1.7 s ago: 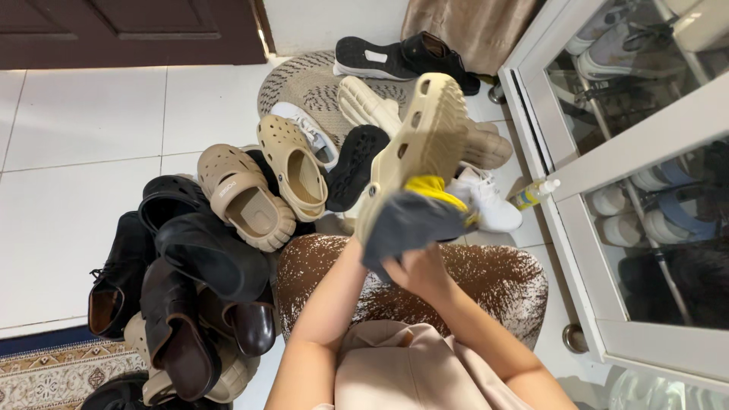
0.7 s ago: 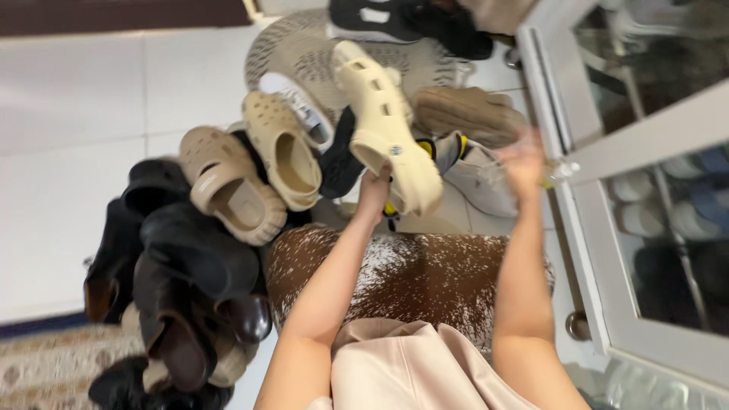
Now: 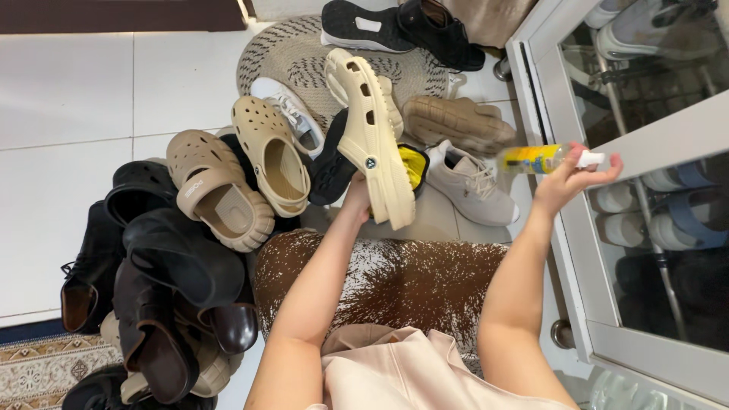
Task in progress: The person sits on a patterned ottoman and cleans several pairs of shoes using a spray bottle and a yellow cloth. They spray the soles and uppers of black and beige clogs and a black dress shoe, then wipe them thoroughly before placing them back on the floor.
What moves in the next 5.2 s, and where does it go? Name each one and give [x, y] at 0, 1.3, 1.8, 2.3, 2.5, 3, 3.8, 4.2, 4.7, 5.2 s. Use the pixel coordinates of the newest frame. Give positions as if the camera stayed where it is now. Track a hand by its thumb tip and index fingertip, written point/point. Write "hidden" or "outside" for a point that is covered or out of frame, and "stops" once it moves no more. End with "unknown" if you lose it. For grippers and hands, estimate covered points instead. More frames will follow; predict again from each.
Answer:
cream perforated clog: [374, 142] [395, 161] [391, 158] [384, 147] [375, 150] [383, 175] [371, 163] [394, 126] [297, 102] [219, 108]
yellow and gray cloth: [411, 167] [411, 167] [411, 167] [411, 167] [411, 167] [427, 87] [370, 130] [444, 161] [345, 198] [351, 180]
yellow spray bottle: [547, 158] [452, 144] [432, 173] [450, 178] [436, 178] stops
left hand: [384, 167]/[390, 162] [385, 155]/[404, 149] [383, 156]/[400, 150] [371, 153]/[392, 145] [368, 154]/[391, 147] [378, 163]/[402, 160] [386, 165]/[394, 146] [372, 163]/[357, 129] [315, 150]/[266, 126] [227, 147]/[171, 116]
right hand: [576, 149]/[611, 149] [451, 142]/[454, 115] [421, 165]/[425, 149] [440, 177]/[449, 158] [427, 178]/[437, 159] [427, 98]/[440, 60] [380, 133]/[378, 128] [475, 150]/[499, 123] [365, 198]/[363, 185] [359, 174]/[356, 155]

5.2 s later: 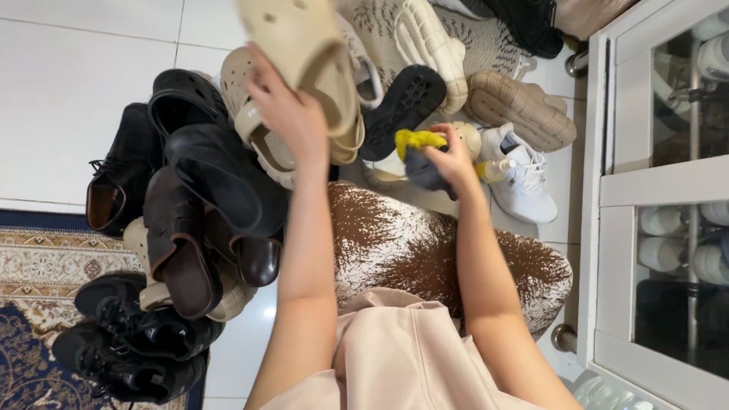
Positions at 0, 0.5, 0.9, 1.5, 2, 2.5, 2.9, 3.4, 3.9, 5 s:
cream perforated clog: [302, 51] [327, 65] [414, 68] [394, 59] [411, 67] stops
yellow and gray cloth: [421, 156] [397, 171] [462, 138] outside [506, 26] [579, 134] [548, 125] [496, 166] [475, 158] outside
black lace-up dress shoe: [526, 23] [526, 23] [526, 23] outside outside [559, 15] [559, 108] [529, 87] [492, 85] [544, 151]
left hand: [298, 95]/[256, 49] [341, 96]/[308, 53] [406, 92]/[402, 54] [430, 110]/[422, 85] [446, 99]/[437, 78] [457, 123]/[460, 104] [476, 153]/[475, 121] [445, 131]/[443, 104] [434, 136]/[444, 120] [456, 158]/[474, 163]
right hand: [420, 152]/[422, 131] [398, 164]/[396, 141] [444, 139]/[452, 119] [494, 24]/outside [506, 66]/[504, 48] [552, 164]/[574, 141] [506, 108]/[516, 78] [468, 180]/[482, 162] [450, 166]/[457, 146] [616, 38]/[620, 29]

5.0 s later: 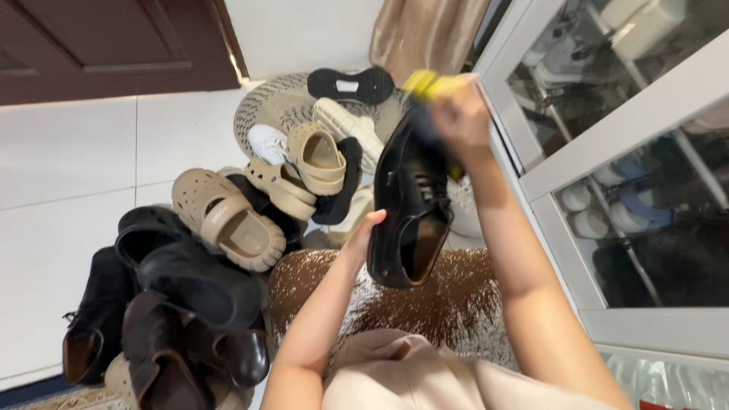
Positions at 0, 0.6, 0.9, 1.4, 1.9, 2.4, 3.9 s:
yellow and gray cloth: [431, 102] [421, 130] [380, 204] [342, 242] [390, 238] [467, 147] [413, 148]
black lace-up dress shoe: [410, 194] [388, 186] [364, 183] [352, 177] [328, 176] [367, 118] [401, 107]
tan chunky-soled clog: [437, 156] [437, 156] [437, 156] [437, 156] [437, 156] [437, 156] [422, 194]
left hand: [380, 214]/[399, 213] [381, 213]/[355, 183] [363, 204]/[374, 197] [358, 202]/[367, 189] [343, 197]/[343, 181] [362, 141]/[325, 117] [419, 197]/[402, 160]
right hand: [442, 99]/[440, 94] [421, 141]/[428, 131] [380, 223]/[381, 203] [350, 279]/[344, 254] [390, 252]/[392, 226] [466, 128]/[479, 126] [414, 169]/[406, 145]

